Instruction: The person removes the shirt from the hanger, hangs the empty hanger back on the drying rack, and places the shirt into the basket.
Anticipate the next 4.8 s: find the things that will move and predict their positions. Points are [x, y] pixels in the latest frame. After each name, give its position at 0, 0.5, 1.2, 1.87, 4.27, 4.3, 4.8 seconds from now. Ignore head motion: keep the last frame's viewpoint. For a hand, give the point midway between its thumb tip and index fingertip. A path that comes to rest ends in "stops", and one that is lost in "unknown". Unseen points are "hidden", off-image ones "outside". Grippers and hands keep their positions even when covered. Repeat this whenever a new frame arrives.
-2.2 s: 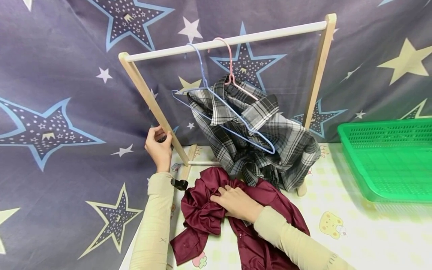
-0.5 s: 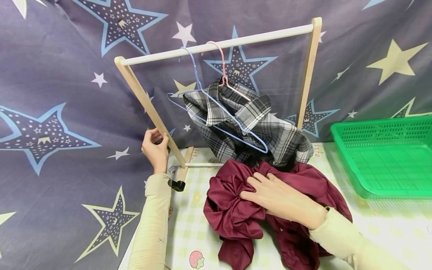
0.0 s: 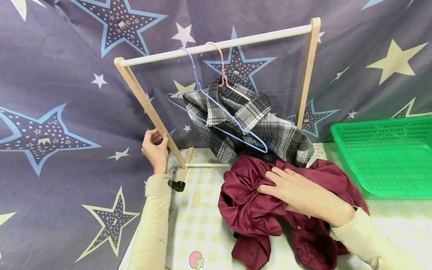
maroon shirt: [285, 204] [309, 198] [333, 187] [362, 173] hidden hidden hidden
right hand: [266, 195] [289, 185] [315, 171] [350, 159] unknown

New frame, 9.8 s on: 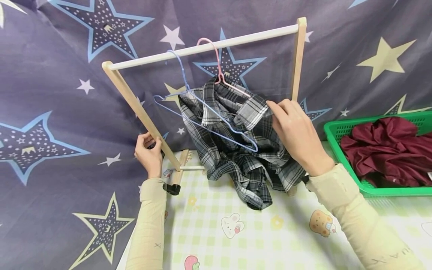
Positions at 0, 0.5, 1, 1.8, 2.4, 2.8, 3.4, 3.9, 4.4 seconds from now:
gray plaid shirt: [243, 140] [246, 136] [252, 143] [256, 156] [254, 163] [251, 168] [251, 169] [250, 170] [252, 175]
pink hanger: [221, 79] [231, 72] [243, 81] [255, 103] [257, 120] [255, 131] [260, 138] [262, 138] [255, 151]
left hand: [151, 134] [151, 134] [151, 134] [151, 134] [151, 134] [151, 134] [150, 134] [163, 143] [205, 153]
right hand: [266, 109] [280, 106] [290, 115] [295, 136] [295, 152] [293, 161] [293, 168] [296, 169] [294, 177]

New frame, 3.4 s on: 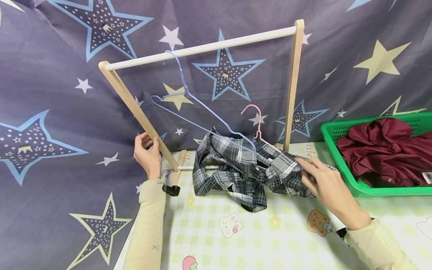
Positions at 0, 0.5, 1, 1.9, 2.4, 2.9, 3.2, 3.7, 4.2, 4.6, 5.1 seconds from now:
gray plaid shirt: [250, 168] [249, 168] [251, 174] [251, 175] [251, 176] [252, 177] [253, 178] [252, 180] [251, 182] stops
pink hanger: [259, 137] [261, 136] [254, 149] [250, 153] [242, 159] [237, 162] [239, 166] [238, 170] [230, 169] [225, 168] [224, 167]
left hand: [148, 134] [162, 143] [204, 153] [215, 165] [224, 161] [236, 159] [237, 163] [235, 168] [228, 167] [223, 165] [220, 162]
right hand: [292, 166] [295, 166] [293, 174] [290, 176] [281, 179] [275, 181] [271, 179] [252, 183] [260, 191] [267, 194] [273, 198]

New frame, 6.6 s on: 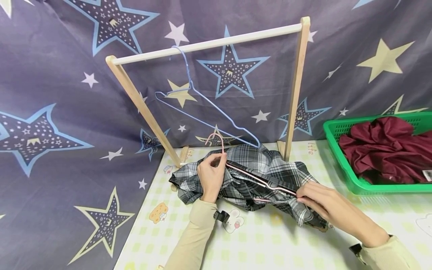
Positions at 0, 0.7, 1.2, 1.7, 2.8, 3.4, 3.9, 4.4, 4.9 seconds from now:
pink hanger: [223, 160] [221, 158] [226, 161] [230, 163] [238, 166] [253, 162] [261, 163] [276, 161] [286, 155]
left hand: [220, 153] [220, 152] [223, 155] [227, 158] [229, 166] [224, 171] [222, 173] [218, 172] [217, 172]
right hand: [291, 200] [298, 207] [292, 195] [270, 185] [271, 181] [288, 180] [297, 180] [316, 182] [324, 179]

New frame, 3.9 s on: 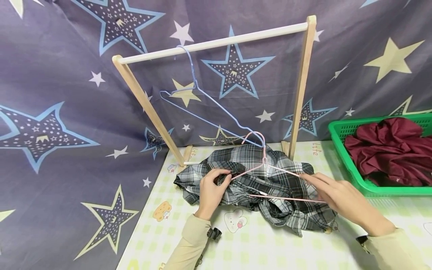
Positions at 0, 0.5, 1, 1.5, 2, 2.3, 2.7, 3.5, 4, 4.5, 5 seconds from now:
pink hanger: [265, 163] [280, 162] [290, 156] [294, 150] [291, 151] [289, 153] [289, 153] [287, 148] [288, 132] [291, 111] [291, 92]
left hand: [225, 172] [222, 172] [220, 171] [218, 171] [199, 163] [176, 152] [161, 142] [163, 139] stops
right hand: [301, 181] [320, 183] [329, 180] [332, 178] [328, 178] [326, 179] [325, 179] [322, 175] [321, 161] [321, 144] [321, 128]

